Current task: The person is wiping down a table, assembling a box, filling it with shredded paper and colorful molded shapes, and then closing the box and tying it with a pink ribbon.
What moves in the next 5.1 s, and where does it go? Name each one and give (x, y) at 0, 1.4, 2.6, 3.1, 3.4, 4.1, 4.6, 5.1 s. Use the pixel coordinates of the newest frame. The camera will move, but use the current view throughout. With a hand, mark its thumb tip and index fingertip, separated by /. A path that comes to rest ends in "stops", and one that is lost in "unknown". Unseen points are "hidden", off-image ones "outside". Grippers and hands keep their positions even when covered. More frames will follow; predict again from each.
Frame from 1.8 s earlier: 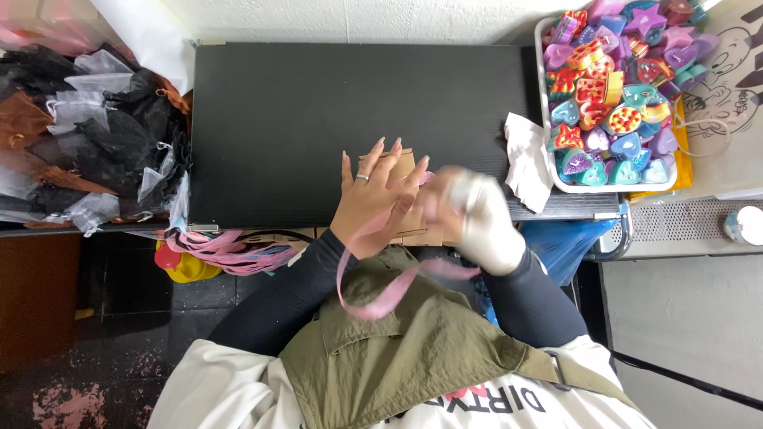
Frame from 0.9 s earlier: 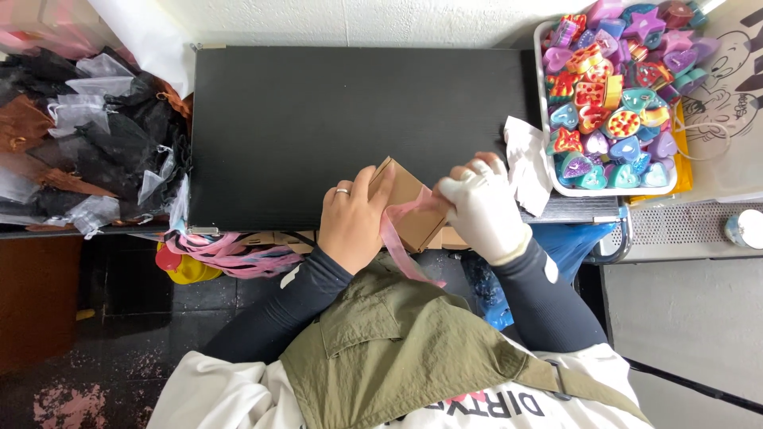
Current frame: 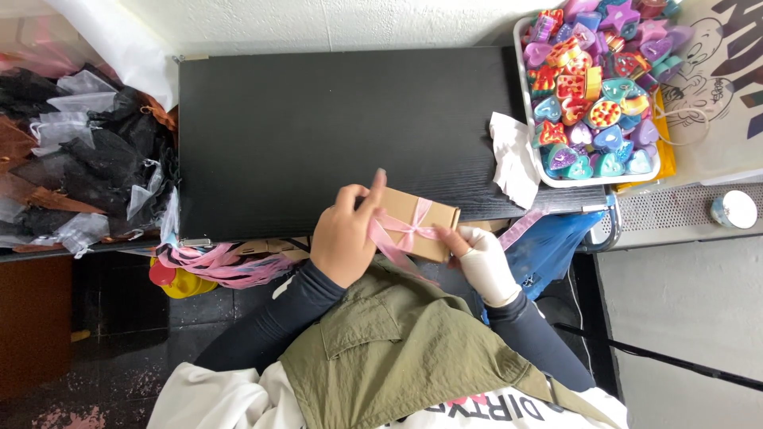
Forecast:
small brown cardboard box: (412, 224) (424, 175) (376, 196) (379, 201) (376, 203) (379, 202) (378, 200) (385, 195)
pink ribbon: (410, 229) (405, 207) (381, 195) (393, 196) (397, 199) (373, 195) (378, 195) (381, 176)
left hand: (378, 214)/(386, 176) (374, 266)/(401, 239) (358, 184)/(324, 152) (390, 223)/(372, 207) (410, 247)/(406, 204) (348, 183)/(343, 179) (383, 204)/(371, 198) (386, 184)/(372, 191)
right hand: (444, 232)/(437, 248) (475, 187)/(445, 171) (408, 184)/(431, 196) (411, 170)/(404, 183) (411, 173)/(409, 190) (406, 177)/(418, 196) (414, 182)/(418, 189) (392, 216)/(409, 206)

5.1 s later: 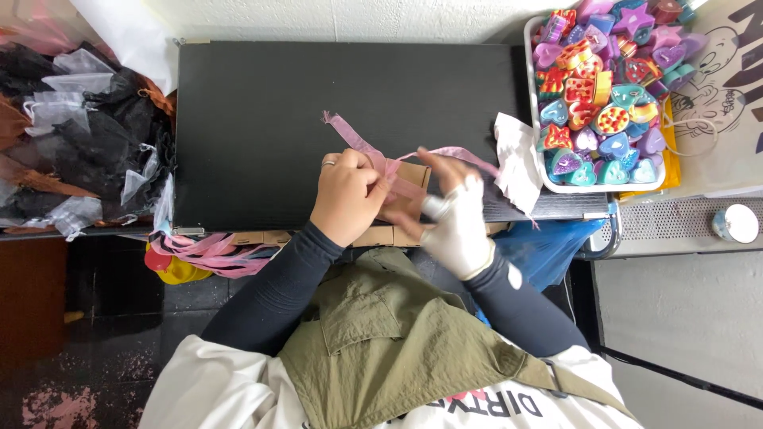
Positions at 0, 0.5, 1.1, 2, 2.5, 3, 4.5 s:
small brown cardboard box: (391, 191) (395, 188) (393, 200) (387, 206) (390, 204) (385, 206) (392, 202)
pink ribbon: (389, 170) (391, 171) (396, 212) (385, 211) (388, 210) (383, 214) (392, 210)
left hand: (392, 179)/(378, 186) (394, 180)/(379, 189) (399, 216)/(384, 198) (356, 217)/(343, 224) (351, 224)/(335, 235) (367, 259)/(367, 258) (392, 209)/(382, 176)
right hand: (398, 212)/(416, 202) (391, 207)/(398, 188) (428, 209)/(442, 199) (403, 222)/(414, 194) (417, 217)/(404, 211) (422, 219)/(395, 209) (448, 198)/(445, 203)

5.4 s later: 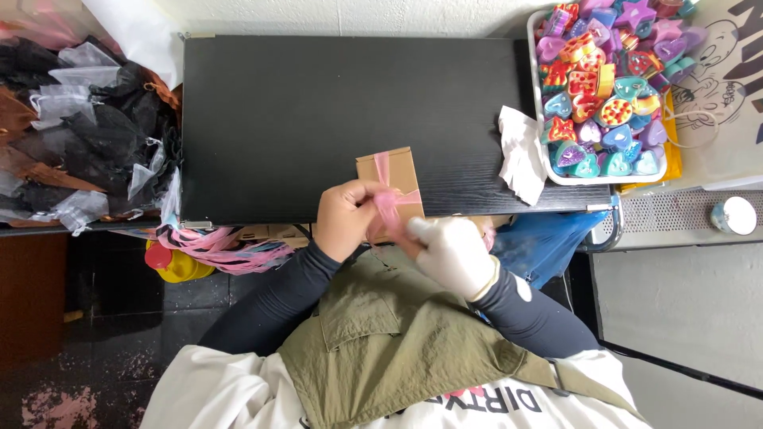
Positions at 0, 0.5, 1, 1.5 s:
pink ribbon: (387, 204) (396, 214) (404, 203) (404, 200)
left hand: (387, 199)/(394, 192) (403, 212)/(407, 208) (404, 205)/(391, 177) (362, 202)/(336, 189)
right hand: (393, 240)/(417, 242) (408, 207)/(428, 205) (416, 198)/(422, 204) (447, 183)/(451, 195)

